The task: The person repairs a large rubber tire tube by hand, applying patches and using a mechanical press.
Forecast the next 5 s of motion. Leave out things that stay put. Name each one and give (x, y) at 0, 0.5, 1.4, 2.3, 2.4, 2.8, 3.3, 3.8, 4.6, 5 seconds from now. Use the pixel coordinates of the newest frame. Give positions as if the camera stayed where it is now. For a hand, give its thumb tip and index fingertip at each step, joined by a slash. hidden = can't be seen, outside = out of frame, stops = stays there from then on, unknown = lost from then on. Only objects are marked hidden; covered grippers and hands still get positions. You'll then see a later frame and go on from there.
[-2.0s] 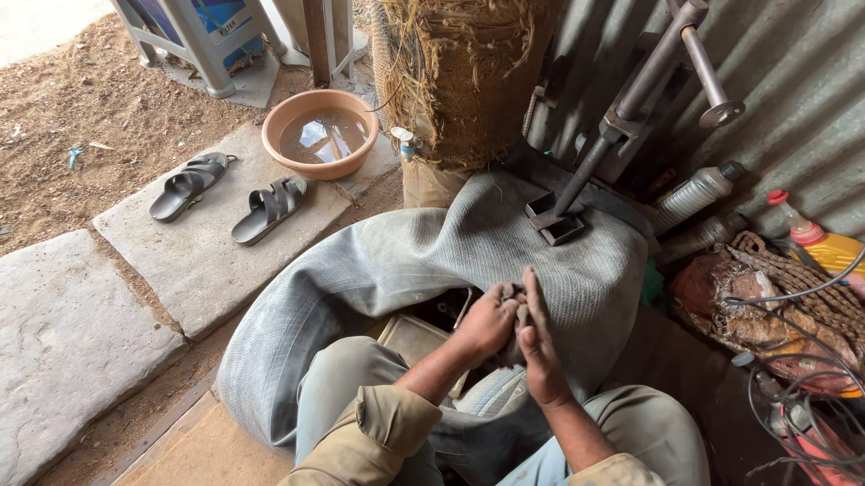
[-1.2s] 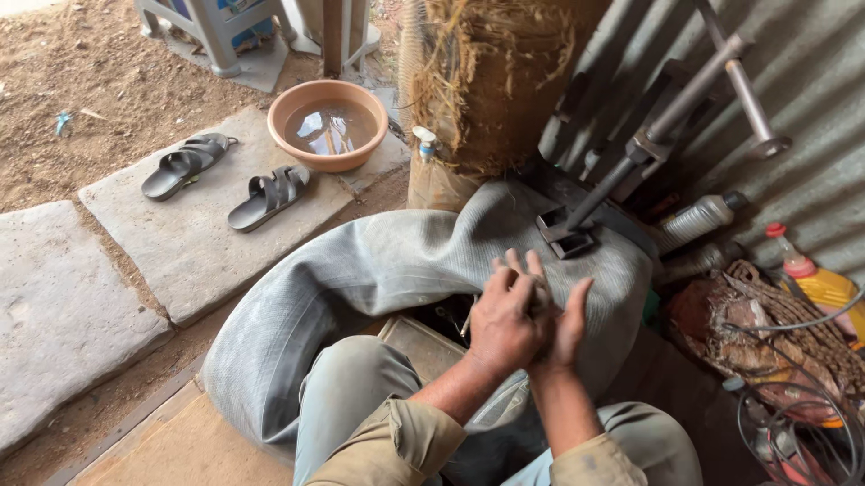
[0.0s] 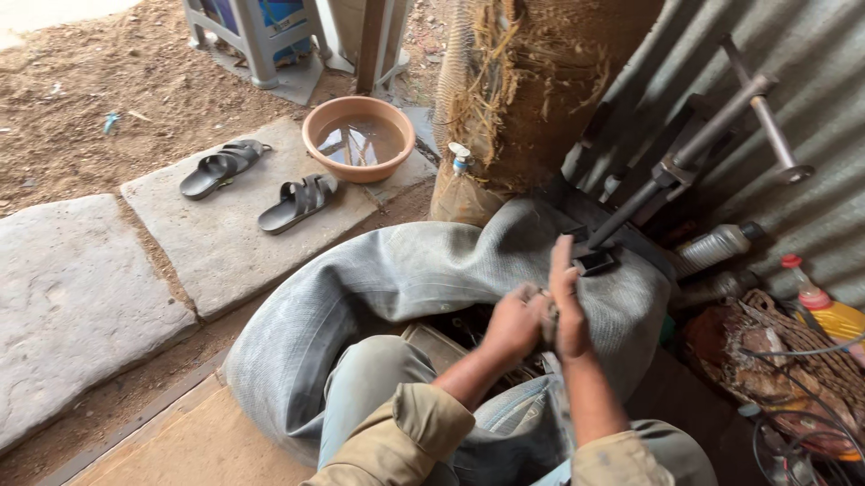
small dirty dark rag: (546, 319) (545, 313) (522, 305) (498, 276) (485, 263) (550, 299) (485, 265) (512, 295) (510, 286) (558, 264)
left hand: (546, 296)/(546, 308) (551, 299)/(536, 292) (527, 276)/(530, 283) (484, 240)/(478, 245) (466, 227)/(463, 235) (567, 296)/(544, 284) (480, 236)/(471, 238) (512, 264)/(510, 271) (471, 240)/(506, 240) (488, 244)/(544, 248)
right hand: (578, 273)/(564, 240) (596, 279)/(546, 255) (557, 294)/(547, 251) (540, 303)/(491, 282) (556, 308)/(499, 290) (604, 272)/(545, 248) (563, 307)/(501, 289) (548, 296)/(539, 272) (490, 301)/(497, 270) (553, 261)/(557, 243)

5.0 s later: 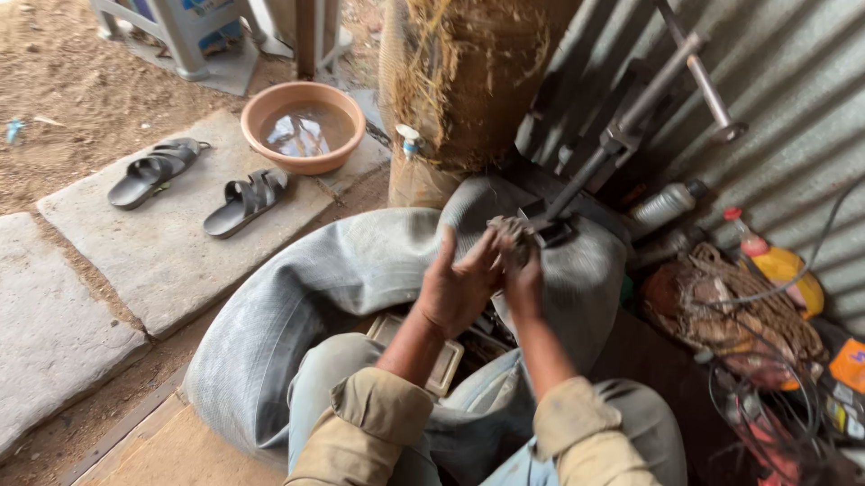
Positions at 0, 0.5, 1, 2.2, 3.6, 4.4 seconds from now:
small dirty dark rag: (512, 240) (471, 253) (484, 238) (423, 237) (441, 253) (449, 237)
left hand: (438, 229)/(497, 226) (427, 223)/(481, 221) (451, 227)/(474, 219) (413, 210)/(422, 219) (439, 227)/(437, 226) (455, 214)/(449, 213)
right hand: (506, 238)/(510, 219) (457, 264)/(458, 240) (480, 257)/(503, 215) (468, 314)/(458, 306) (553, 288)/(555, 282) (555, 277)/(553, 272)

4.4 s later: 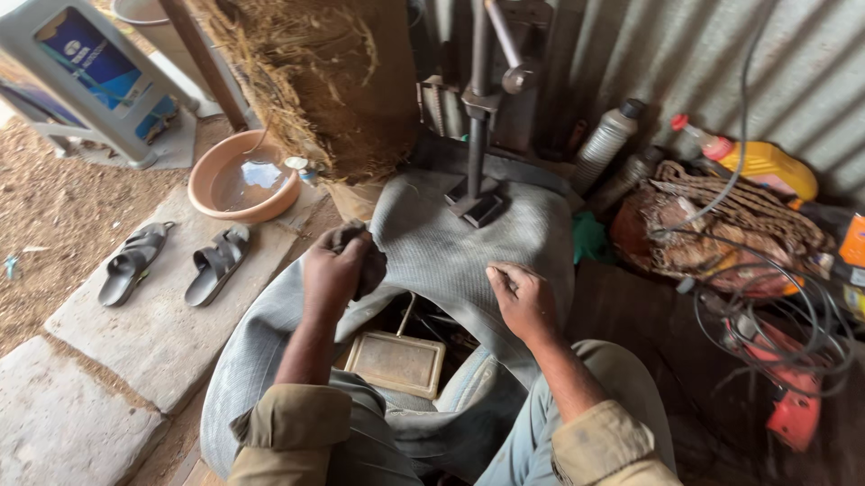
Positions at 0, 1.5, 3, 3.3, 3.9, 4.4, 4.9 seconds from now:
small dirty dark rag: (365, 262) (367, 281) (371, 283) (369, 282) (380, 275) (376, 282) (384, 289)
left hand: (361, 238)/(360, 235) (368, 267)/(361, 258) (376, 285)/(368, 280) (375, 284)/(365, 277) (390, 282)/(377, 275) (382, 283)/(373, 273) (394, 293)/(377, 284)
right hand: (490, 270)/(491, 263) (506, 214)/(501, 203) (528, 49)/(543, 42) (533, 43)/(546, 30) (540, 33)/(580, 21) (515, 50)/(550, 31) (514, 44)/(540, 22)

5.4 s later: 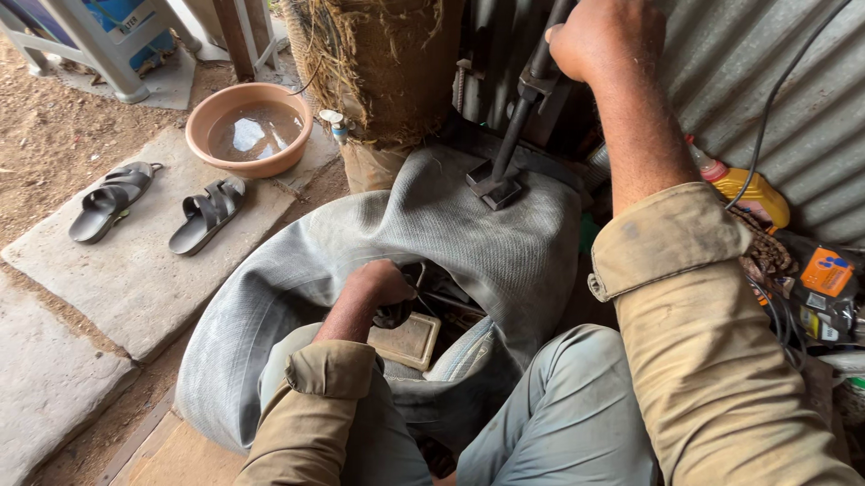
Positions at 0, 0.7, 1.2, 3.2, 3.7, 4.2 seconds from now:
small dirty dark rag: (393, 311) (394, 312) (397, 311) (426, 296) (409, 292) (404, 262)
left hand: (412, 297)/(396, 285) (413, 297)/(394, 286) (409, 296)/(395, 284) (416, 288)/(414, 279) (407, 289)/(399, 276) (381, 237)/(382, 248)

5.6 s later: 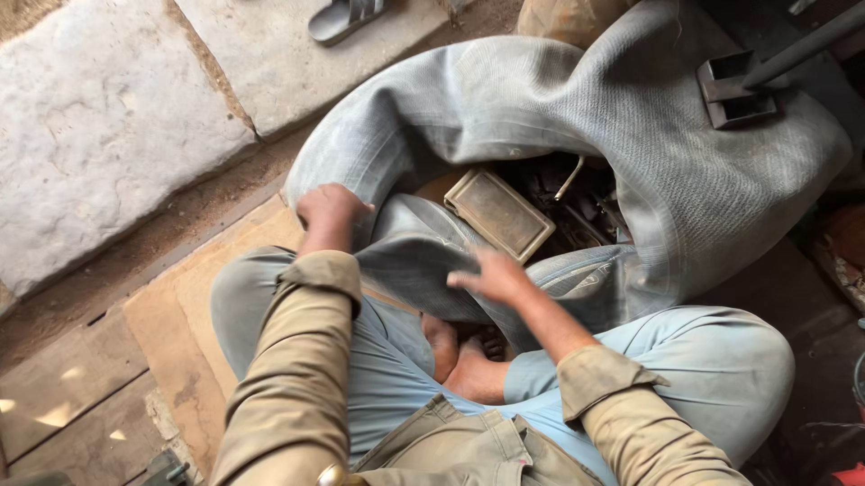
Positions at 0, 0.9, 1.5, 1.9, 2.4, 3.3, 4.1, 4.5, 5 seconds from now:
large grey rubber inner tube: (554, 115) (526, 94) (527, 110) (555, 110) (572, 116) (567, 125) (585, 131) (580, 123) (575, 154)
left hand: (375, 208)/(335, 201) (383, 107)/(371, 117) (438, 106)/(435, 106) (439, 140)/(437, 135) (500, 208)/(493, 215) (439, 168)/(440, 180) (528, 288)/(491, 258) (525, 265)/(498, 260) (485, 186)/(503, 188)
right hand: (452, 276)/(464, 240) (505, 241)/(521, 215) (522, 200)/(523, 202) (559, 200)/(547, 205) (582, 217)/(566, 224) (510, 266)/(497, 233) (544, 185)/(543, 169) (597, 230)/(602, 204) (559, 288)/(551, 249)

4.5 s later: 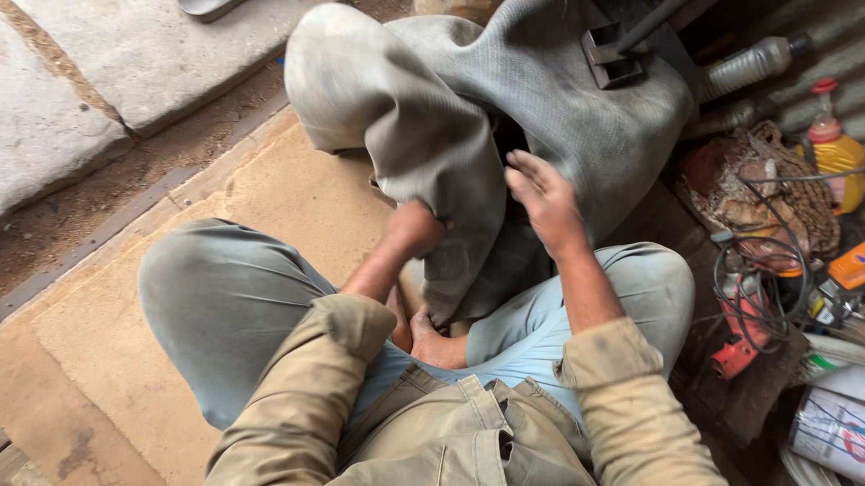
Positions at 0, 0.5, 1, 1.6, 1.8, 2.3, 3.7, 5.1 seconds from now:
large grey rubber inner tube: (487, 84) (491, 87) (470, 90) (466, 81) (454, 84) (469, 93) (493, 90) (464, 90)
left hand: (452, 225)/(426, 226) (416, 120)/(431, 129) (354, 104)/(360, 147) (322, 140)/(334, 208) (343, 163)/(342, 184) (326, 119)/(334, 154) (313, 130)/(329, 153) (372, 208)/(380, 194)
right hand: (514, 175)/(514, 154) (489, 227)/(476, 200) (467, 191)/(470, 206) (485, 166)/(472, 176) (480, 174)/(470, 182) (515, 152)/(497, 163) (514, 237)/(515, 209) (422, 218)/(430, 183)

